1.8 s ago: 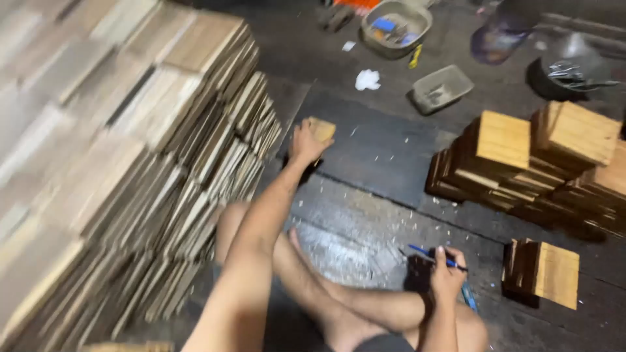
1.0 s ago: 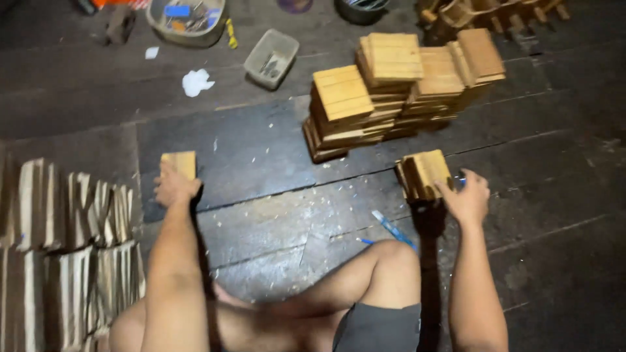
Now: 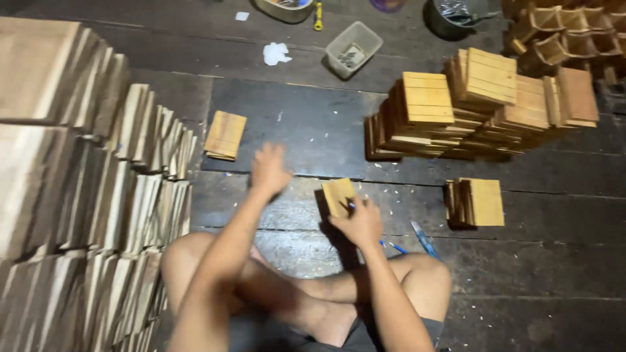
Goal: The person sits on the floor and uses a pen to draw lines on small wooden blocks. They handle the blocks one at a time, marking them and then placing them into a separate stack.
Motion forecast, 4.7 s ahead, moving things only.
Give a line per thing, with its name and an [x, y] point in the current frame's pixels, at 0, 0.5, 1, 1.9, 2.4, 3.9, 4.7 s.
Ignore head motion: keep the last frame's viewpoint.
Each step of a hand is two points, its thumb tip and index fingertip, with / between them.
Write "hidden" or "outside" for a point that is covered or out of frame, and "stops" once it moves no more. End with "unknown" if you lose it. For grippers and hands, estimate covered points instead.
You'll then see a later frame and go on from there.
blue pen: [350, 206] [346, 215] [352, 211] [334, 209] [335, 211] [352, 195] [352, 230]
small wooden block: [339, 196] [324, 193] [324, 196] stops
left hand: [290, 173]/[283, 151] [314, 219]/[316, 188] [319, 219]/[317, 194] [318, 219]/[319, 201] [318, 220]/[322, 200] [324, 211]/[325, 196] [327, 197]/[324, 199]
right hand: [330, 221]/[350, 201] [329, 228]/[349, 211] [344, 225]/[356, 206] [327, 217]/[335, 208] [330, 221]/[335, 206] [349, 193]/[354, 198] [349, 227]/[356, 234]

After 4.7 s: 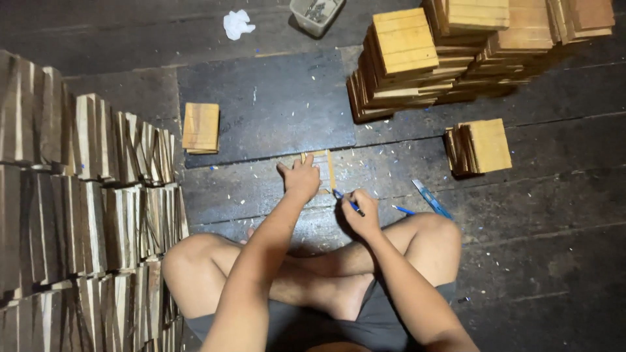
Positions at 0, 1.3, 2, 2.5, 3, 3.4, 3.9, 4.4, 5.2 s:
blue pen: [348, 202] [337, 210] [335, 210] [337, 211] [345, 211] [335, 170] [307, 170] [300, 142] [314, 168]
left hand: [317, 173]/[315, 175] [319, 185]/[318, 172] [320, 186]/[319, 172] [319, 186]/[320, 173] [323, 184]/[320, 172] [343, 171]/[335, 174] [342, 179]/[335, 177] [339, 184]/[336, 180] [339, 184]/[339, 179]
right hand: [344, 200]/[353, 205] [332, 207]/[342, 215] [330, 207]/[340, 215] [333, 207]/[338, 216] [341, 210]/[345, 213] [332, 168]/[341, 167] [307, 178]/[308, 172] [297, 156]/[299, 151] [316, 194]/[314, 189]

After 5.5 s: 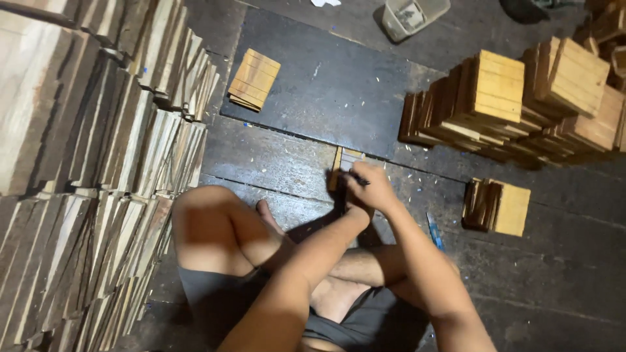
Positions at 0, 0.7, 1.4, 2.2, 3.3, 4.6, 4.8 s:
blue pen: [356, 177] [369, 155] [372, 146] [368, 143] [371, 145] [355, 146] [356, 149]
right hand: [349, 179]/[354, 178] [363, 151]/[371, 153] [364, 145]/[374, 144] [365, 148]/[363, 145] [361, 143]/[369, 144] [357, 152]/[351, 148] [360, 155]/[353, 149]

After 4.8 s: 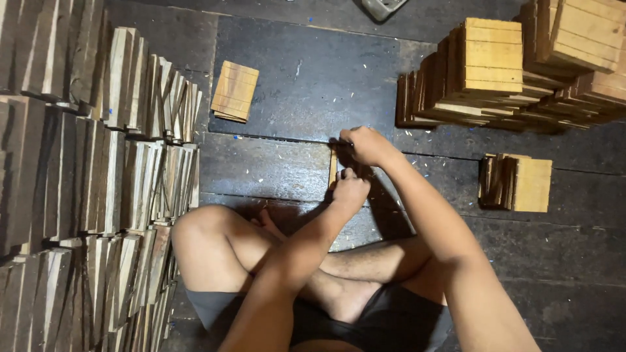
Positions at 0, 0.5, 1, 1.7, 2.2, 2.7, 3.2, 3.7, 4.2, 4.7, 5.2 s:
blue pen: [348, 145] [368, 131] [376, 165] outside outside outside [538, 209] [518, 205] [381, 184] [347, 192] [357, 182]
small wooden block: [341, 168] [344, 166] [344, 170] [351, 173] [324, 158] [238, 78] [235, 80] [230, 91] stops
small wooden block: [532, 185] [532, 185] [532, 185] [532, 185] [532, 185] [532, 185] [535, 189] [512, 182] [368, 166] [344, 178] [344, 169]
gray tracing template: [344, 165] [346, 162] [348, 169] [381, 226] [381, 226] [381, 226] [381, 226] [348, 232] [318, 238] [297, 214] [323, 201]
left hand: [362, 187]/[361, 188] [363, 184]/[364, 183] [361, 194]/[361, 192] [359, 199]/[344, 160] [333, 186]/[314, 146] [259, 103]/[229, 73] [256, 106]/[218, 75] [374, 237]/[391, 202] [334, 218]/[331, 197] [306, 195]/[303, 183] [324, 187]/[318, 164]
right hand: [353, 150]/[345, 145] [353, 137]/[361, 135] [368, 157]/[375, 160] [587, 314]/[589, 297] unknown

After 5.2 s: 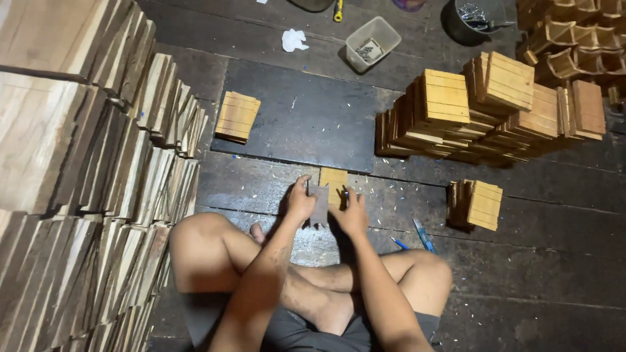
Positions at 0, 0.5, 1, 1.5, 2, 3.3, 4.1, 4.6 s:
blue pen: [345, 196] [345, 197] [335, 196] [338, 198] [339, 200] [343, 200] [383, 198] [360, 186]
gray tracing template: [318, 204] [335, 193] [336, 184] stops
left hand: [317, 197]/[312, 178] [334, 185]/[327, 176] [328, 204]/[331, 183] [329, 207]/[331, 182] [329, 207]/[332, 184] [334, 204]/[337, 184] [333, 197]/[335, 185] [335, 197]/[335, 187]
right hand: [327, 209]/[345, 192] [325, 209]/[340, 188] [329, 207]/[337, 189] [332, 208]/[340, 196] [333, 210]/[340, 197] [334, 209]/[343, 201] [385, 186]/[376, 186] [354, 183]/[359, 185]

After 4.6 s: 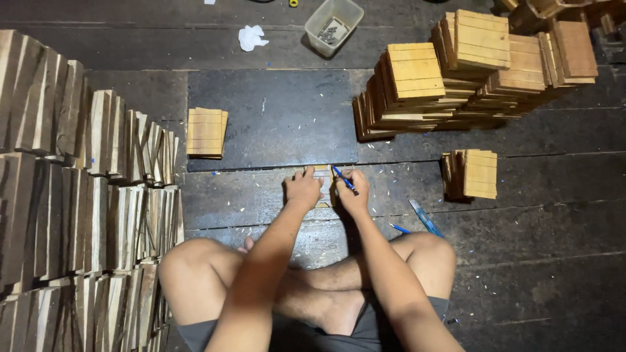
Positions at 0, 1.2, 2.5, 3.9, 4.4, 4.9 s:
blue pen: [344, 180] [348, 180] [348, 222] [335, 224] stops
right hand: [338, 178]/[343, 179] [342, 177]/[347, 182] [340, 220]/[350, 225] [327, 220]/[335, 226] stops

